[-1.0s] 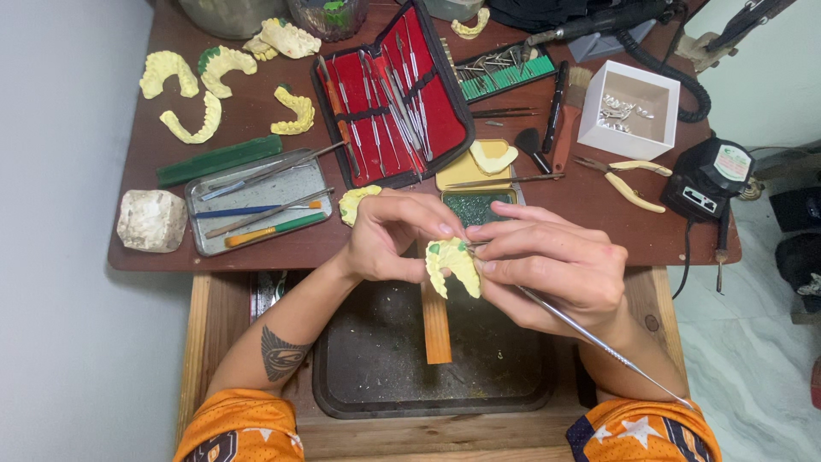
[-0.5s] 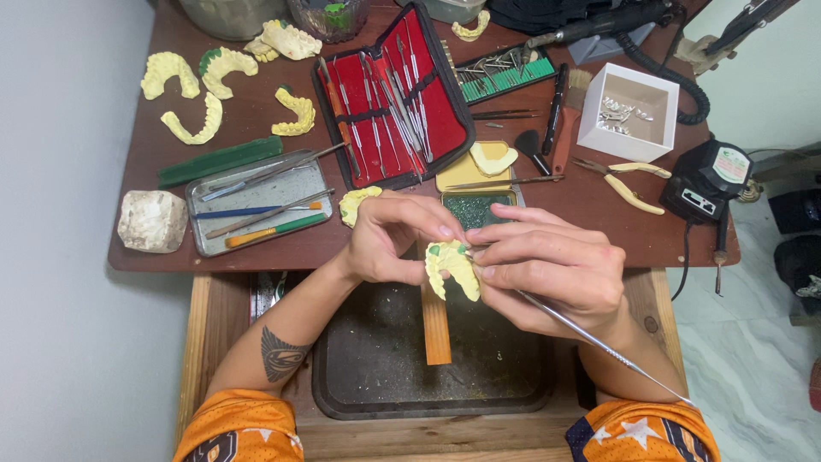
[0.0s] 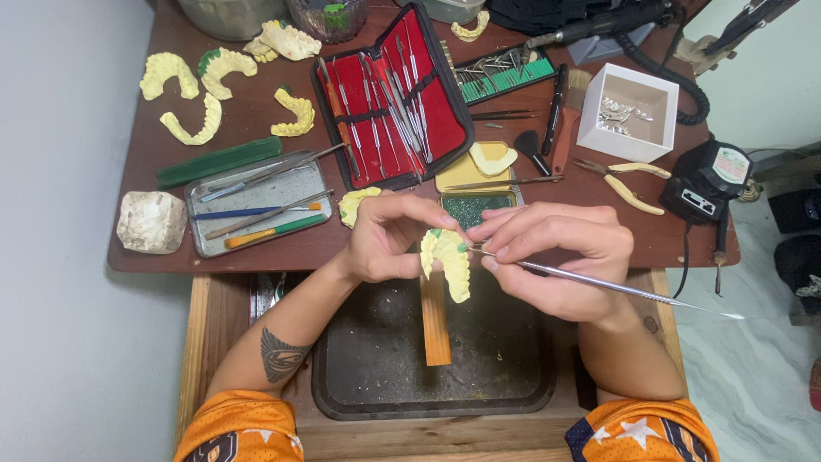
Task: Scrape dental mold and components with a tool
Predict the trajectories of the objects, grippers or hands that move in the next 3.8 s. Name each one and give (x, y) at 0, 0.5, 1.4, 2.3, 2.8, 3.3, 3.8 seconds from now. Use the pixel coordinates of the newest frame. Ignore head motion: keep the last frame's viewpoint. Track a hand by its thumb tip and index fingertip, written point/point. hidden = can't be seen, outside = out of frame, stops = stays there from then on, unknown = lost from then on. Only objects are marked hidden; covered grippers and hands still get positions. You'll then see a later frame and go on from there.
long metal dental carving tool: (603, 284) (600, 289) (601, 291) (594, 310) (592, 309) (589, 302) (596, 300)
left hand: (444, 265)/(454, 227) (446, 268)/(454, 229) (447, 270)/(455, 228) (439, 253)/(468, 216) (437, 253)/(467, 217) stops
right hand: (479, 256)/(497, 266) (477, 259)/(493, 268) (478, 260)/(490, 271) (476, 274)/(485, 288) (470, 277)/(481, 288) (470, 266)/(481, 279) (474, 268)/(489, 281)

